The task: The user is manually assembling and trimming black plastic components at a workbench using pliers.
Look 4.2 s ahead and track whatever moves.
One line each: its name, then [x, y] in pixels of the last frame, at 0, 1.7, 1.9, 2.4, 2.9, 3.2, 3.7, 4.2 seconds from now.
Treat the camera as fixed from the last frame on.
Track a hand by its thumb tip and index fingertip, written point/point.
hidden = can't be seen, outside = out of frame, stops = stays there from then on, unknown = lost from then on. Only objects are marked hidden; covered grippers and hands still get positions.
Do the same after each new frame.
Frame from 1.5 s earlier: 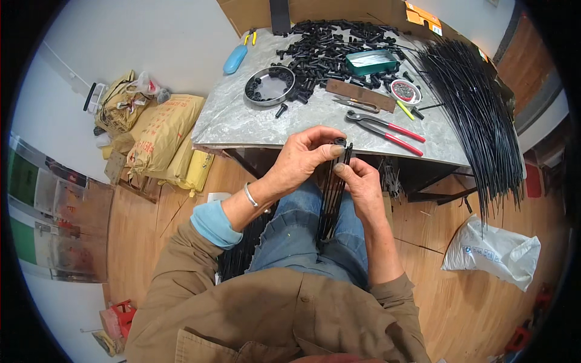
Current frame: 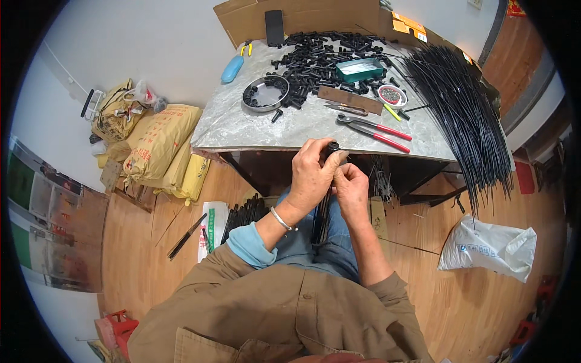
black rib bundle with plastic hub: [324, 195] [311, 209] [305, 203] [298, 204] [295, 207] [287, 203] [292, 203] [292, 209]
red-handled pliers: [372, 132] [372, 132] [372, 132] [372, 132] [372, 132] [365, 129] [383, 130] [346, 166]
left hand: [342, 153]/[333, 143] [323, 184]/[324, 186] [306, 166]/[313, 174] [281, 152]/[306, 173] [278, 148]/[298, 177] [267, 147]/[292, 172] [270, 143]/[305, 167] [277, 142]/[309, 165]
right hand: [331, 164]/[332, 177] [316, 184]/[324, 197] [319, 184]/[323, 193] [315, 160]/[319, 164] [308, 165]/[309, 175] [374, 137]/[381, 130] [373, 143]/[377, 143] [367, 169]/[365, 159]

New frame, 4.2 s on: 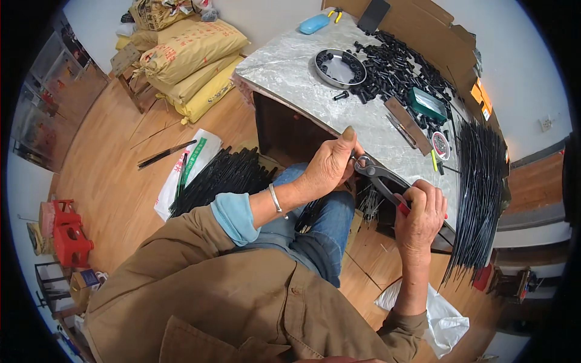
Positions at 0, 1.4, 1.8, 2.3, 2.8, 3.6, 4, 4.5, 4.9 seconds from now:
black rib bundle with plastic hub: [323, 200] [338, 201] [308, 212] [312, 213] [312, 213] [323, 202] [329, 192] [334, 186] [334, 189]
red-handled pliers: [387, 186] [369, 228] [369, 229] [345, 225] [362, 230] [374, 201] [443, 134] [439, 130] [449, 135]
left hand: [349, 129]/[359, 166] [363, 163]/[355, 187] [354, 153]/[352, 183] [353, 152]/[352, 189] [360, 156]/[356, 193] [352, 143]/[358, 181] [347, 138]/[356, 176] [351, 134]/[358, 172] [353, 141]/[361, 178]
right hand: [402, 200]/[411, 193] [361, 262]/[372, 253] [360, 256]/[366, 247] [350, 237]/[332, 257] [363, 244]/[343, 239] [388, 201]/[390, 197] [442, 145]/[446, 145] [439, 140]/[443, 143] [444, 139]/[449, 146]

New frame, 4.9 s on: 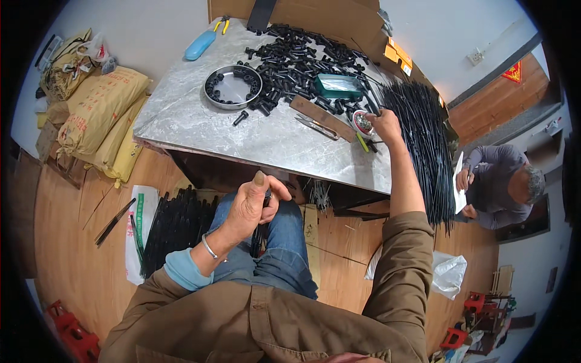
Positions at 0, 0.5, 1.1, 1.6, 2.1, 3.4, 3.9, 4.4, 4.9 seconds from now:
black rib bundle with plastic hub: [261, 227] [254, 243] [234, 260] [232, 260] [233, 260] [233, 246] [226, 252] [231, 256] [234, 259]
red-handled pliers: [371, 108] [333, 170] [281, 182] [276, 184] [280, 183] [265, 198] [278, 236] [290, 234] [304, 237]
left hand: [259, 174]/[285, 201] [278, 187]/[297, 168] [241, 186]/[266, 171] [239, 184]/[264, 169] [241, 183]/[267, 171] [227, 166]/[256, 182] [229, 166]/[260, 201] [247, 172]/[266, 204] [255, 183]/[272, 211]
right hand: [367, 115]/[375, 119] [320, 171]/[318, 184] [263, 184]/[261, 192] [261, 181]/[256, 184] [265, 183]/[258, 185] [255, 212]/[252, 183] [277, 250]/[265, 231] [285, 240]/[281, 231] [293, 249]/[292, 248]

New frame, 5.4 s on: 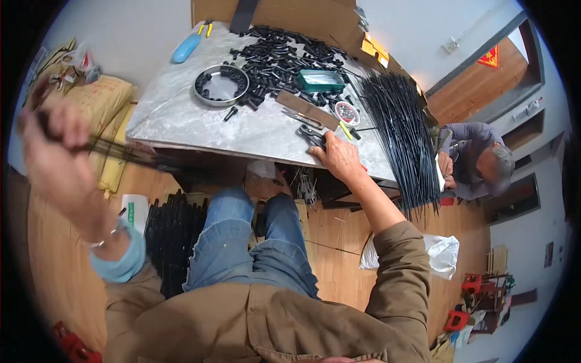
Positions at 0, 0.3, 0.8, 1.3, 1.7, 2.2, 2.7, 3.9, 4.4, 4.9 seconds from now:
red-handled pliers: [318, 140] [327, 141] [338, 148] stops
bunch of thin black ribs: hidden hidden hidden hidden hidden hidden hidden [362, 101] [354, 95] [374, 97]
left hand: [42, 104]/[70, 74] [172, 179]/[169, 177] [191, 209]/[179, 197] [199, 216]/[190, 206] [203, 217]/[196, 209] [203, 216]/[196, 206] [203, 218]/[195, 208] [200, 223]/[193, 216] stops
right hand: [312, 148]/[328, 143] [339, 142]/[348, 138] [384, 104]/[393, 106] [382, 87]/[376, 95] [375, 51]/[365, 51] [390, 116]/[401, 121] [383, 131]/[390, 131] [364, 111]/[367, 115] [356, 100]/[361, 110] [370, 99]/[370, 104]

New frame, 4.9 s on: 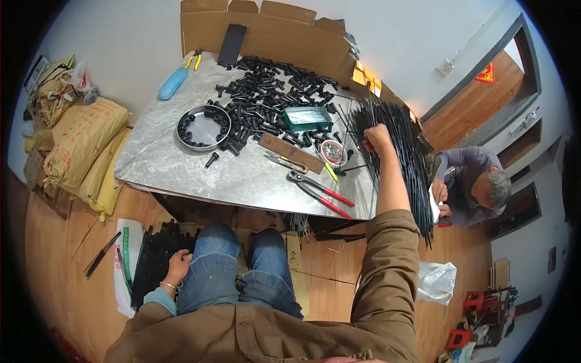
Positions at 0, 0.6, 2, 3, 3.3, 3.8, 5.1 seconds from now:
bunch of thin black ribs: [369, 132] [372, 132] [281, 158] [303, 125] [315, 125] [329, 128] [392, 217]
left hand: [191, 257]/[187, 251] [193, 258]/[191, 255] [307, 86]/[322, 110] [298, 69]/[304, 88] [308, 77]/[308, 87] [313, 79]/[314, 90] [313, 37]/[320, 42]
right hand: [364, 134]/[364, 139] [367, 134]/[369, 138] [256, 225]/[252, 224] [302, 134]/[287, 137] [317, 144]/[304, 152] [327, 147]/[319, 149] [387, 229]/[385, 226]

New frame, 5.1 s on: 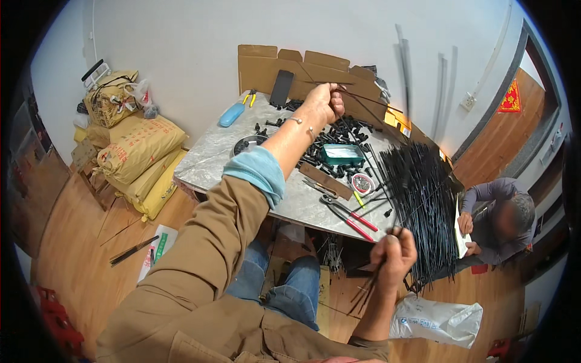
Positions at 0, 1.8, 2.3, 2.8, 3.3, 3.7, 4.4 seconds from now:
bunch of thin black ribs: [398, 227] [333, 170] [341, 153] [351, 150] [345, 155] [335, 153] [324, 183]
single thin black rib: hidden hidden [405, 218] [429, 184] [356, 184] hidden hidden
left hand: [336, 84]/[341, 88] [358, 120]/[358, 127] [359, 122]/[365, 132] [366, 137]/[371, 140] [358, 125]/[363, 137] [349, 132]/[355, 131] [334, 192]/[345, 197]
right hand: [391, 235]/[390, 232] [320, 197]/[314, 197] [404, 212]/[409, 219] [419, 194]/[417, 190] [350, 228]/[350, 221] [360, 215]/[363, 211] [318, 187]/[317, 168]

